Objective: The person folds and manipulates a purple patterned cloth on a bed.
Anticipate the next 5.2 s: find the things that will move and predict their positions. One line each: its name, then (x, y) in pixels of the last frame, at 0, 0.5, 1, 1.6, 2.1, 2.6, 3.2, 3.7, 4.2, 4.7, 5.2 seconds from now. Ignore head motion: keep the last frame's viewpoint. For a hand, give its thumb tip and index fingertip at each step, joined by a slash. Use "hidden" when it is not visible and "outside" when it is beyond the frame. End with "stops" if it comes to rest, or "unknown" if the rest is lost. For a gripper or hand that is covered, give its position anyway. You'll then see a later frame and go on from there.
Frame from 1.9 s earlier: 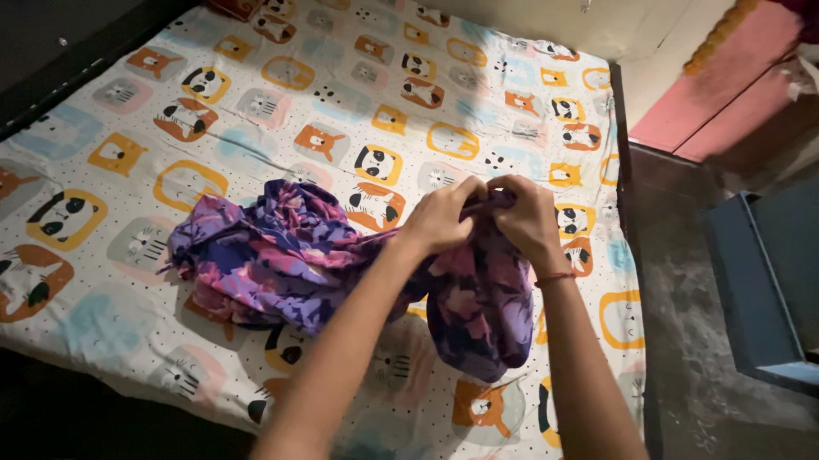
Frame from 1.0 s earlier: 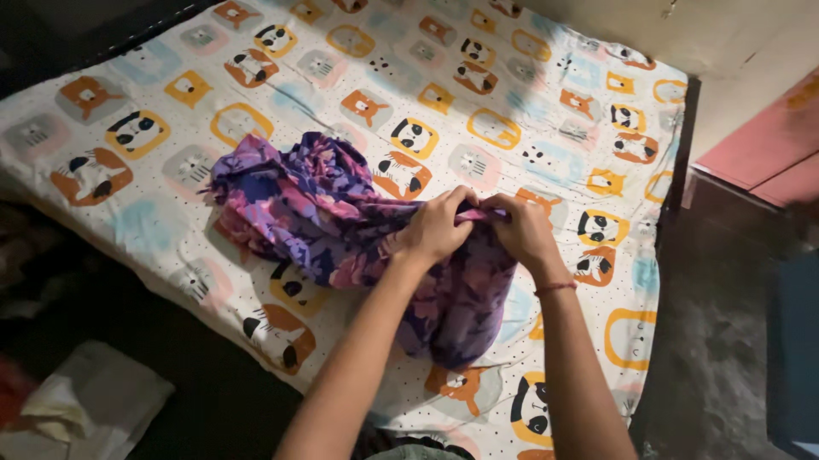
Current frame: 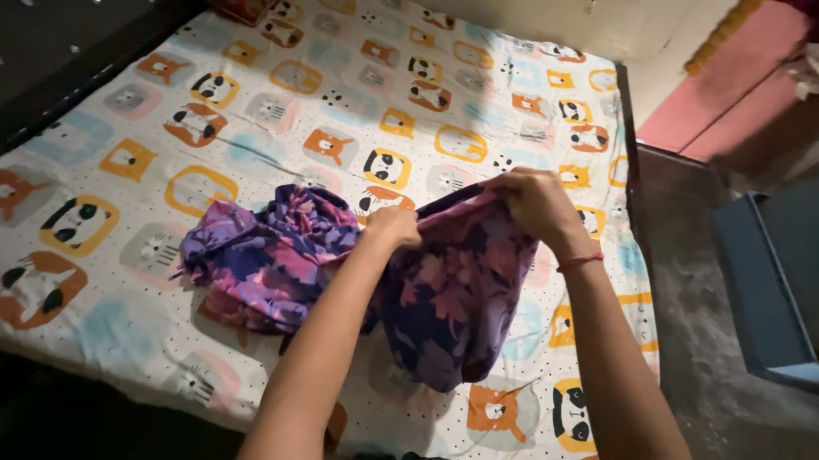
purple floral cloth: (390, 275) (404, 261) (398, 273) (420, 297) (427, 285) (414, 286) (411, 273) (402, 276) (402, 274) (401, 281) (394, 269)
left hand: (412, 237)/(412, 224) (412, 231)/(395, 212) (475, 303)/(446, 264) (364, 351)/(365, 327) (283, 300)/(287, 279) (344, 318)/(342, 314) (403, 284)/(402, 276) (378, 268)/(378, 260) (387, 307)/(393, 274) (387, 323)/(390, 293) (352, 246)/(336, 232)
right hand: (508, 193)/(487, 183) (522, 187)/(504, 177) (545, 195)/(521, 185) (574, 208)/(548, 200) (570, 197)/(560, 188) (584, 187)/(565, 177) (580, 187)/(575, 175) (592, 190)/(583, 177) (595, 191)/(580, 179) (590, 194)/(575, 184) (598, 197)/(582, 185)

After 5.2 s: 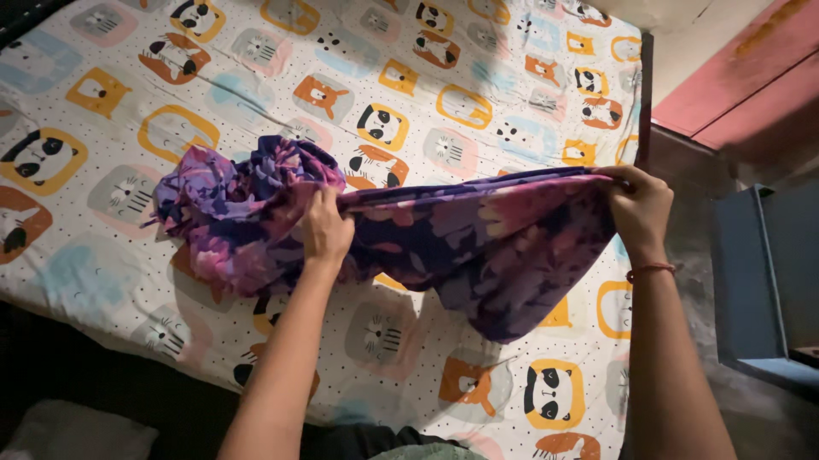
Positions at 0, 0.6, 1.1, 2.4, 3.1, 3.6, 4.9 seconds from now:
purple floral cloth: (390, 236) (385, 229) (400, 195) (375, 248) (421, 141) (373, 247) (408, 274)
left hand: (349, 207)/(334, 191) (324, 181)/(326, 190) (326, 113)/(330, 99) (401, 277)/(400, 269) (353, 61)/(361, 58) (363, 271)/(367, 268) (368, 267)/(363, 259)
right hand: (614, 181)/(600, 166) (588, 197)/(588, 185) (605, 195)/(600, 180) (617, 211)/(595, 203) (640, 194)/(628, 166) (577, 285)/(572, 279) (593, 276)/(583, 272)

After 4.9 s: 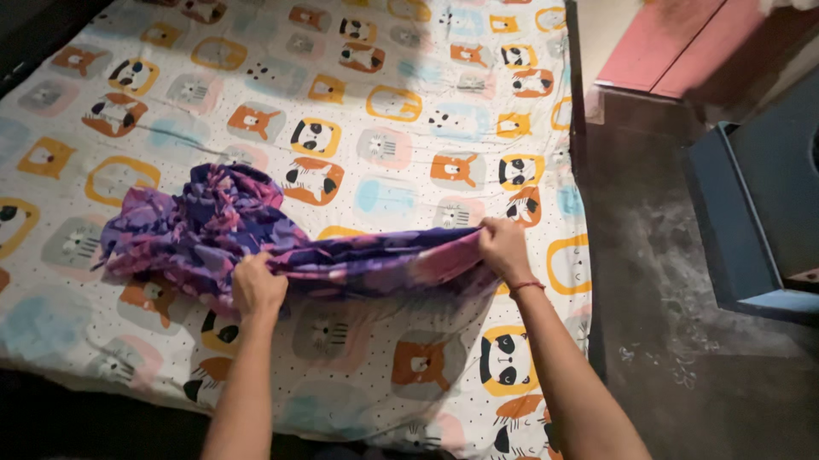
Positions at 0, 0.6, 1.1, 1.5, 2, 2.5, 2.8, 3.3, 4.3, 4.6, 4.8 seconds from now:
purple floral cloth: (307, 262) (326, 210) (295, 244) (294, 221) (294, 202) (300, 236) (291, 238) (250, 235) (227, 199) (247, 184) (268, 222)
left hand: (276, 264)/(270, 257) (237, 164)/(230, 163) (262, 237)/(259, 228) (228, 206)/(225, 203) (224, 179)/(222, 170) (308, 169)/(311, 159) (302, 182)/(309, 170) (279, 175)/(292, 164) (217, 139)/(226, 125) (241, 95)/(237, 85) (286, 162)/(289, 151)
right hand: (484, 230)/(478, 229) (496, 167)/(495, 166) (458, 233)/(458, 232) (432, 194)/(426, 182) (445, 167)/(444, 160) (322, 210)/(329, 151) (312, 198)/(307, 165) (301, 193)/(299, 180) (316, 128)/(312, 118) (366, 90)/(356, 70) (381, 82)/(375, 75)

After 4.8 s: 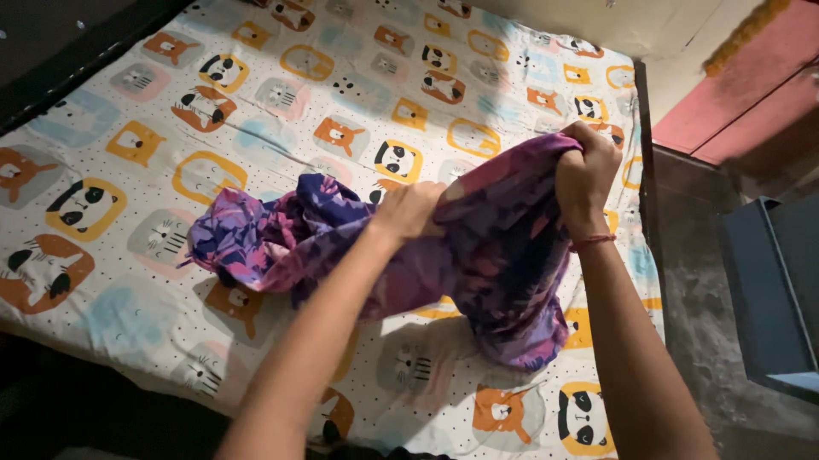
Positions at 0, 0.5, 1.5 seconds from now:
purple floral cloth: (416, 262) (419, 215) (432, 214)
left hand: (435, 204)/(441, 193) (358, 168)/(360, 167) (350, 151)/(341, 152)
right hand: (573, 149)/(562, 139) (620, 151)/(611, 142) (649, 164)/(638, 151)

